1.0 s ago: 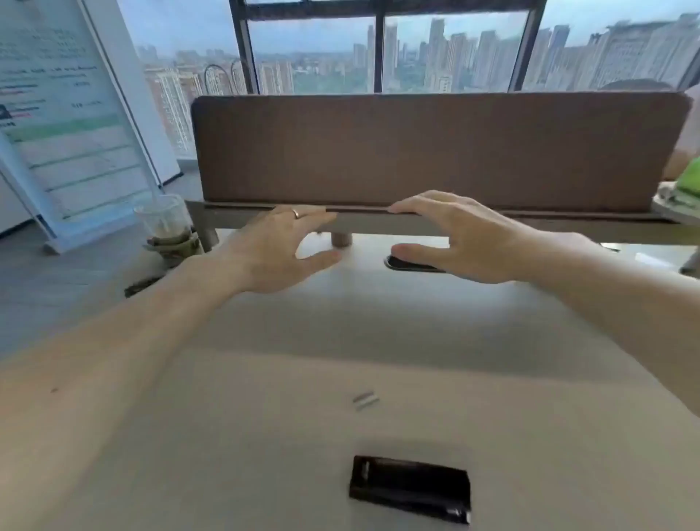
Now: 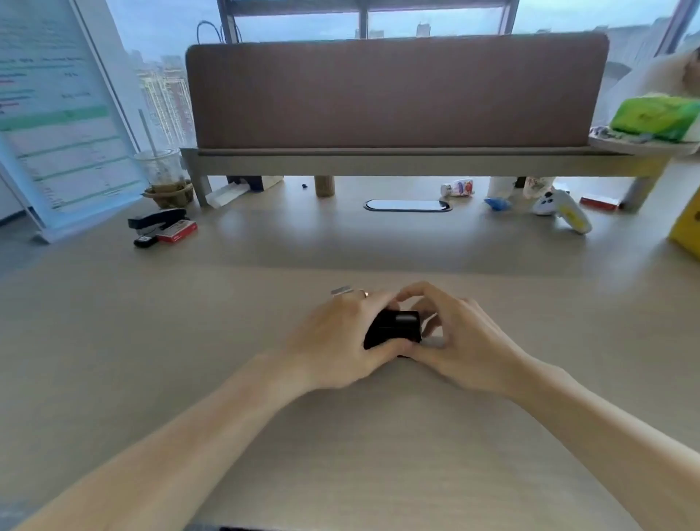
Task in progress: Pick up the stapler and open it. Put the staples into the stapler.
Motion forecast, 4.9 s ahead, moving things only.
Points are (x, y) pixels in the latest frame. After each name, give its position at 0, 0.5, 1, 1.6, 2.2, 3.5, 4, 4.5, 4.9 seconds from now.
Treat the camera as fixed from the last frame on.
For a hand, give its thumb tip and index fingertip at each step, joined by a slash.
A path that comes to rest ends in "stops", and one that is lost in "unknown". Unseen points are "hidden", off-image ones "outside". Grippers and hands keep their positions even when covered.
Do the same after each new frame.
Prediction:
black stapler: (381, 330) (365, 324) (367, 325) (365, 324) (369, 322) (374, 326) (376, 327) (376, 325) (363, 322)
small silver strip of staples: (342, 290) (342, 290) (342, 290) (346, 287) (378, 276) (390, 314) (393, 318) hidden hidden
left hand: (411, 339)/(397, 312) (289, 251)/(324, 269) (311, 311)/(321, 309) (345, 289)/(345, 279) (383, 276)/(381, 260) (377, 312)/(389, 307) (381, 322)/(394, 314) (382, 320)/(379, 315) (306, 327)/(318, 308)
right hand: (398, 344)/(397, 302) (400, 341)/(405, 314) (404, 338)/(407, 321) (401, 330)/(404, 312) (392, 266)/(387, 278) (408, 335)/(407, 309) (406, 335)/(406, 310) (406, 336)/(407, 310) (408, 329)/(409, 319)

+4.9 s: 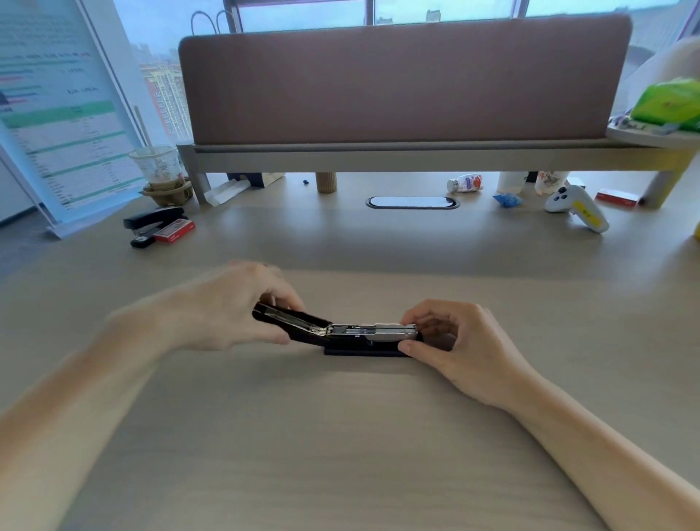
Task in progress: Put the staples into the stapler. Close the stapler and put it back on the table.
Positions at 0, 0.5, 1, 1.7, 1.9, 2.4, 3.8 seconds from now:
black stapler: (355, 337) (375, 329) (390, 333) (391, 336) (383, 335) (371, 335) (359, 206)
left hand: (295, 343)/(308, 323) (389, 337)/(395, 310) (405, 285)/(367, 328) (406, 286)/(369, 330) (399, 279)/(369, 321) (359, 348)/(344, 324) (355, 216)/(342, 208)
right hand: (405, 344)/(405, 334) (400, 344)/(403, 314) (399, 345)/(413, 289) (401, 346)/(412, 293) (398, 344)/(406, 296) (388, 375)/(393, 291) (368, 293)/(369, 247)

